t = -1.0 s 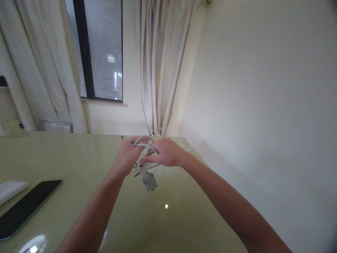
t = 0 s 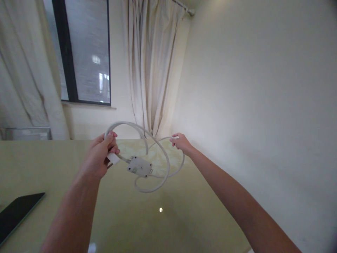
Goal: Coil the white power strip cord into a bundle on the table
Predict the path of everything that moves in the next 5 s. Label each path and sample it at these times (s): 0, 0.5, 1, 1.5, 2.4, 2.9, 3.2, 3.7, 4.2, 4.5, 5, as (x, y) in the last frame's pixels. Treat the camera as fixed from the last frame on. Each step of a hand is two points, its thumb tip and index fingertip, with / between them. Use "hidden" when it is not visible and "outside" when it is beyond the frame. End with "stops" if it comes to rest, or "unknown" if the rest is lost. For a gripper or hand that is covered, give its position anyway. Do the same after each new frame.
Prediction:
white power cord with plug and socket: (145, 155) (146, 164) (144, 139) (158, 123) (163, 123) (161, 110) (160, 111) (158, 134) (146, 152) (144, 152) (140, 154)
left hand: (117, 132)/(116, 137) (129, 134)/(128, 141) (93, 134)/(91, 145) (139, 139)/(139, 142) (132, 142)/(138, 148) (136, 140)/(142, 140) (136, 138)/(143, 137) (137, 133)/(139, 142) (117, 127)/(120, 139) (106, 128)/(111, 136) (92, 133)/(105, 147)
right hand: (168, 139)/(171, 138) (145, 149)/(143, 148) (183, 139)/(184, 142) (185, 116)/(183, 125) (202, 99)/(200, 107) (186, 94)/(189, 101) (186, 99)/(181, 99) (179, 137)/(176, 127) (155, 135)/(157, 140) (164, 133)/(164, 138) (151, 155)/(148, 171)

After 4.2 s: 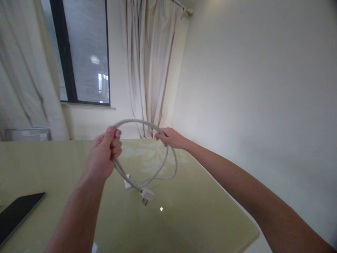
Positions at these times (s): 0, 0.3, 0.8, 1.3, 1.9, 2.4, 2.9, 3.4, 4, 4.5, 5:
white power cord with plug and socket: (145, 151) (143, 151) (140, 152) (144, 147) (165, 143) (159, 154) (173, 168) (172, 164) (173, 161) (173, 156) (173, 156)
left hand: (116, 126)/(120, 138) (105, 127)/(111, 135) (92, 132)/(105, 146) (118, 132)/(124, 153) (154, 155)/(152, 154) (149, 148)/(149, 152) (163, 165)/(161, 164) (162, 157)/(152, 153) (152, 173)/(146, 167) (148, 183)/(146, 177) (149, 197)/(151, 191)
right hand: (155, 134)/(157, 139) (164, 132)/(164, 137) (150, 154)/(148, 169) (157, 142)/(157, 150) (176, 134)/(175, 140) (167, 144)/(169, 147) unknown

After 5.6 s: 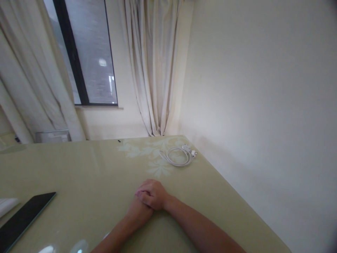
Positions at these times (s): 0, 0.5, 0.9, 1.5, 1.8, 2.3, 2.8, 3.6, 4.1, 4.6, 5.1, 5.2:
white power cord with plug and socket: (179, 156) (179, 156) (177, 155) (177, 141) (172, 136) (157, 150) (153, 147) (162, 145) (149, 147) (144, 145) (135, 154) (134, 154)
left hand: (153, 199)/(156, 193) (152, 181)/(148, 193) (153, 182)/(149, 195) (148, 174)/(147, 185) (145, 170)/(151, 165) (161, 164)/(160, 171) (148, 150)/(150, 154) (102, 141)/(106, 143) (115, 142)/(121, 142) (118, 141)/(121, 151) (130, 144)/(137, 153) (131, 144)/(136, 156)
right hand: (137, 196)/(134, 198) (168, 158)/(172, 155) (170, 171)/(173, 164) (173, 138)/(173, 142) (181, 122)/(179, 130) (157, 129)/(158, 135) (151, 138)/(151, 138) (221, 133)/(210, 147) (176, 129)/(178, 141) (157, 138)/(157, 135) (146, 155)/(147, 131) (143, 169)/(147, 130)

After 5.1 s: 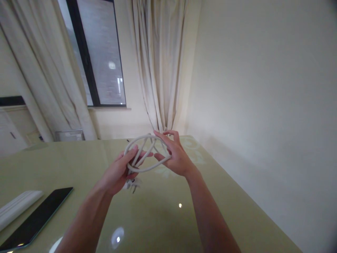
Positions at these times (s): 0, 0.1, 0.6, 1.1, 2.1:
white power cord with plug and socket: (146, 155) (146, 156) (148, 177) (147, 175) (155, 163)
left hand: (140, 145)/(146, 154) (140, 145)/(145, 156) (146, 149)/(144, 147) (143, 151)/(145, 151) (143, 153)/(149, 152)
right hand: (155, 156)/(156, 132) (153, 169)/(156, 131) (152, 154)/(141, 148) (149, 155)/(149, 154) (171, 138)/(167, 136)

